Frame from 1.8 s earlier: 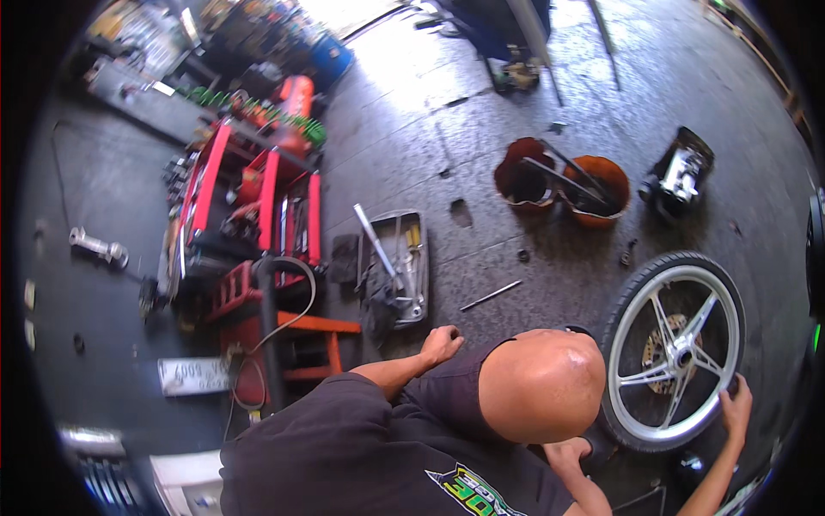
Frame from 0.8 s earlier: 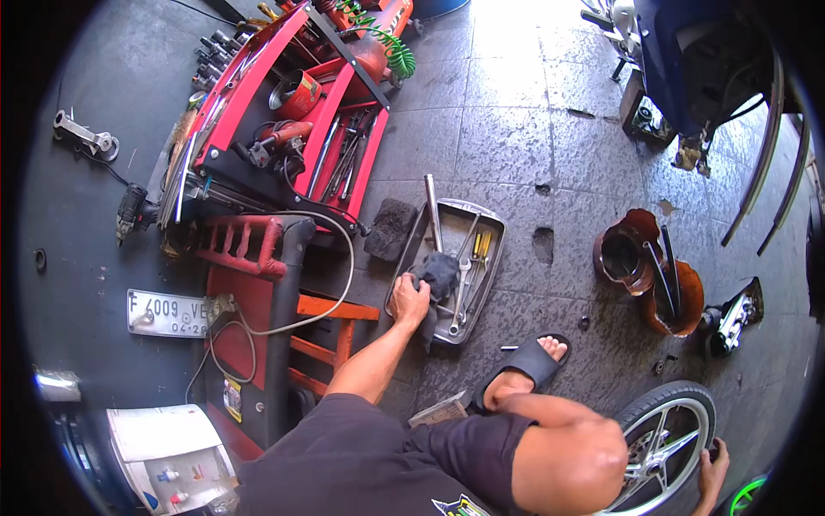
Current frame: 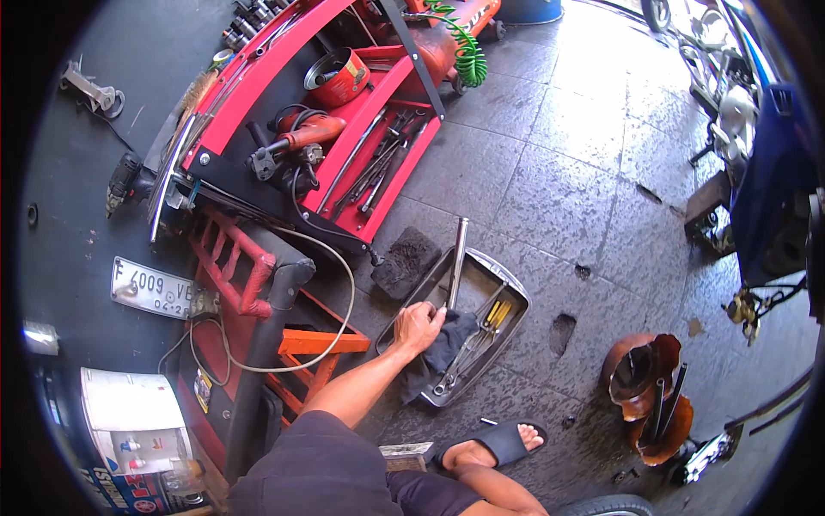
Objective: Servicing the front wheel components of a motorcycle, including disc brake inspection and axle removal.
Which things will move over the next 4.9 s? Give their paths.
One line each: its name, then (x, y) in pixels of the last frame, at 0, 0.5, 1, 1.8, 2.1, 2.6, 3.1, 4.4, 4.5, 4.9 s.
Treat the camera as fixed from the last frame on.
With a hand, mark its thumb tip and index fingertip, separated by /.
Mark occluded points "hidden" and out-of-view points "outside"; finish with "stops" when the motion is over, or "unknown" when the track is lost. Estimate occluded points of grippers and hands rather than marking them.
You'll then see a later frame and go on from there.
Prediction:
left hand: (443, 309)/(432, 317) (431, 203)/(427, 205) (436, 231)/(434, 235) (401, 181)/(381, 171) (370, 190)/(355, 186) (397, 206)/(384, 210) (393, 206)/(385, 207) (397, 144)/(393, 143) (402, 144)/(396, 143) (407, 152)/(394, 157)
right hand: outside outside outside outside (497, 512)/(489, 511) (462, 462)/(452, 468) (466, 462)/(457, 469) (624, 461)/(620, 467) (635, 469)/(631, 474) outside

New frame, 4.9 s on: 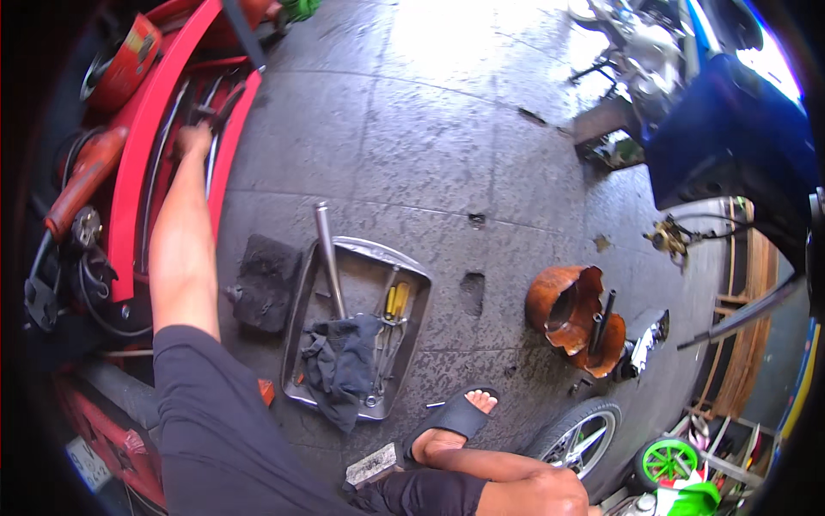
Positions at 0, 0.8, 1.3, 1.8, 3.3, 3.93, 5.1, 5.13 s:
dark steel punch rod: (224, 110) (405, 277) (570, 409) (587, 444) (579, 454) (576, 456) stops
left hand: (204, 123)/(190, 135) (202, 76)/(200, 83) (589, 389)/(585, 383) (594, 435)/(596, 429) (573, 454)/(581, 451) (571, 454)/(578, 454) (545, 458)/(535, 463) (547, 458)/(536, 462)
right hand: (619, 416)/(617, 419) outside outside outside outside (420, 515)/outside (568, 466)/(572, 466) (568, 465)/(572, 465)

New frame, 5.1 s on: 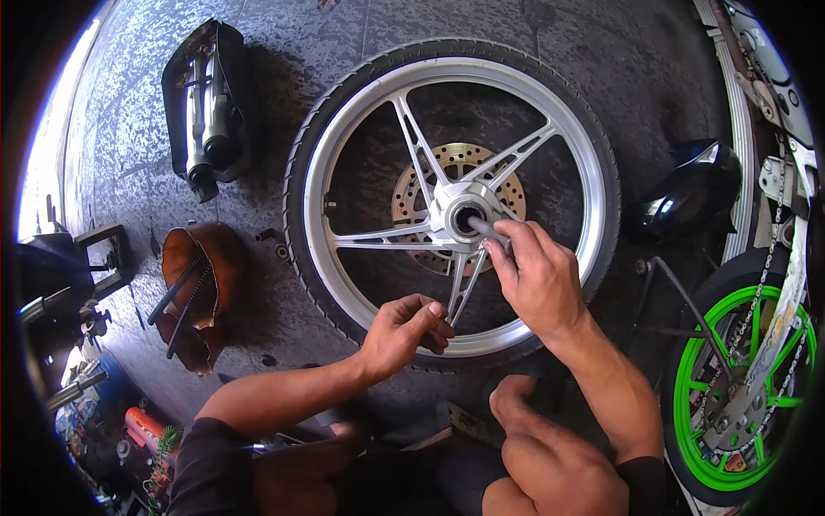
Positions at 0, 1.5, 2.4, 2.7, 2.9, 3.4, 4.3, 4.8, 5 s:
dark grey rag: hidden hidden (293, 452) (303, 449) (294, 469) (299, 460) stops
dark steel punch rod: (490, 232) (349, 352) (293, 393) (293, 393) (293, 393) (293, 393) (256, 446) hidden hidden
left hand: (438, 302)/(446, 316) (357, 367)/(350, 357) (288, 412)/(273, 422) (292, 452)/(292, 450) (278, 476)/(289, 473) (287, 461)/(290, 464) (260, 441)/(266, 439) (252, 468)/(256, 473) (256, 462)/(264, 466)
right hand: (497, 246)/(506, 229) (497, 385)/(488, 340) (489, 403)/(465, 370) (483, 383)/(463, 346) (496, 361)/(480, 320) (535, 313)/(525, 270) (554, 158)/(555, 134) (619, 169)/(638, 177) (679, 168)/(693, 172)

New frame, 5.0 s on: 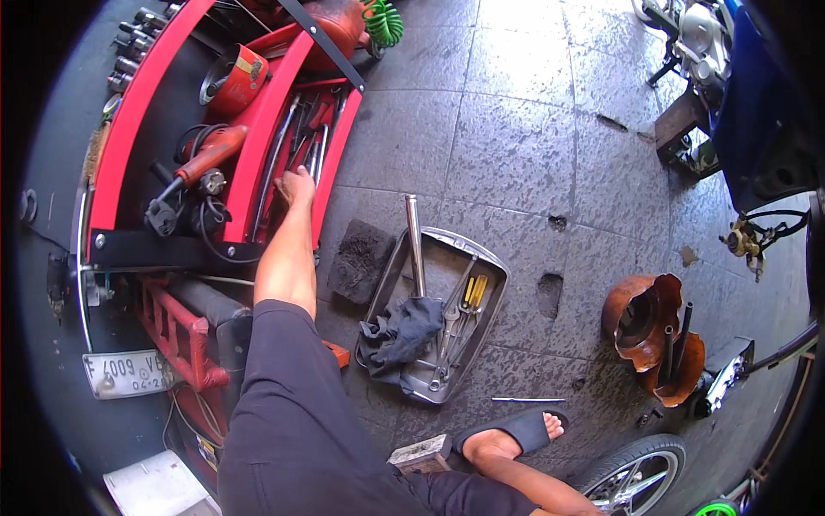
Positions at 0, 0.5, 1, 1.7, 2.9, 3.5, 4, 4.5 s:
left hand: (317, 168)/(303, 174) (310, 170)/(303, 170) (312, 171)/(304, 168) (328, 161)/(320, 173) (287, 343)/(289, 363) (106, 231)/(103, 228) (87, 234)/(87, 230) (101, 244)/(100, 236)
right hand: outside outside outside outside (672, 462)/(679, 451) (653, 476)/(656, 470) (653, 467)/(653, 463) (655, 466)/(655, 461)

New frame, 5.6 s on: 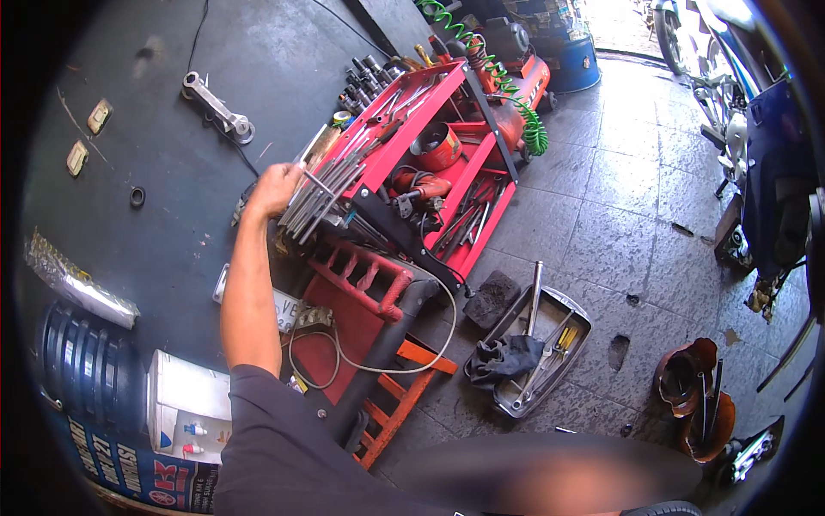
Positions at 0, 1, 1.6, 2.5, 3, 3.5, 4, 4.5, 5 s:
T-handle socket wrench: hidden hidden hidden (332, 194) (236, 116) outside hidden hidden hidden
left hand: (303, 164)/(297, 180) (323, 206)/(320, 199) (289, 168)/(287, 169) (321, 188)/(318, 187) (200, 92)/(199, 97) unknown

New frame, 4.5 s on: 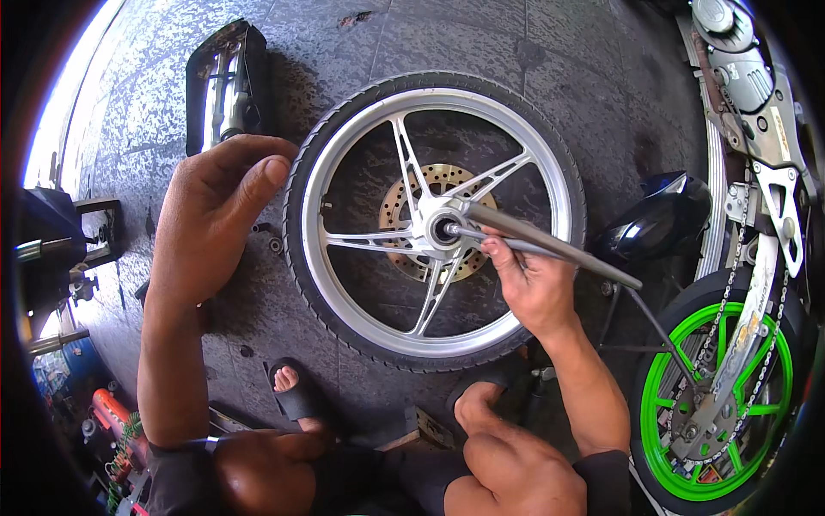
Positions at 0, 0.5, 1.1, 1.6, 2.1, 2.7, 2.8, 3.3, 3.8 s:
T-handle socket wrench: (528, 241) (500, 234) (499, 236) hidden hidden hidden hidden hidden outside
left hand: (282, 164)/(288, 158) (232, 192)/(242, 191) (231, 207)/(242, 200) unknown
right hand: (491, 243)/(492, 233) (467, 238)/(469, 225) (474, 240)/(476, 228) (163, 507)/(151, 479) outside (149, 319)/(155, 292) (160, 312)/(173, 286) (183, 310)/(196, 280) (210, 272)/(218, 259)

